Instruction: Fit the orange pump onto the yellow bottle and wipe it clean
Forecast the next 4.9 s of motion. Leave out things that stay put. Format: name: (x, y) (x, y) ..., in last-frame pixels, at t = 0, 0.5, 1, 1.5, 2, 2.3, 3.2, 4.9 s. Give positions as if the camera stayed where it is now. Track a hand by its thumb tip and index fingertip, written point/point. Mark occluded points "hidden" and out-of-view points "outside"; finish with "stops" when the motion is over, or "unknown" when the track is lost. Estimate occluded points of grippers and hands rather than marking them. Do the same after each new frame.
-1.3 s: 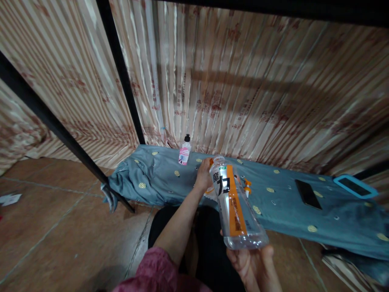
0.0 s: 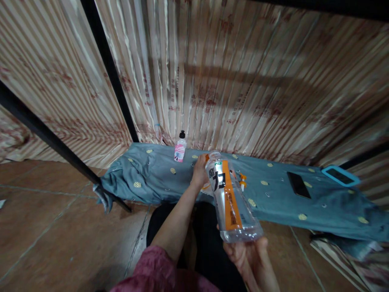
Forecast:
clear plastic bottle with orange label: (230, 198) (230, 198) (229, 197) (230, 198) (230, 198) (230, 198) (231, 198) (237, 200)
right hand: (264, 235)/(237, 227) (263, 235)/(235, 227) (263, 235)/(235, 231) (263, 237)/(235, 217) (263, 235)/(237, 211) (262, 237)/(236, 220) (263, 237)/(236, 220) (278, 241)/(240, 221)

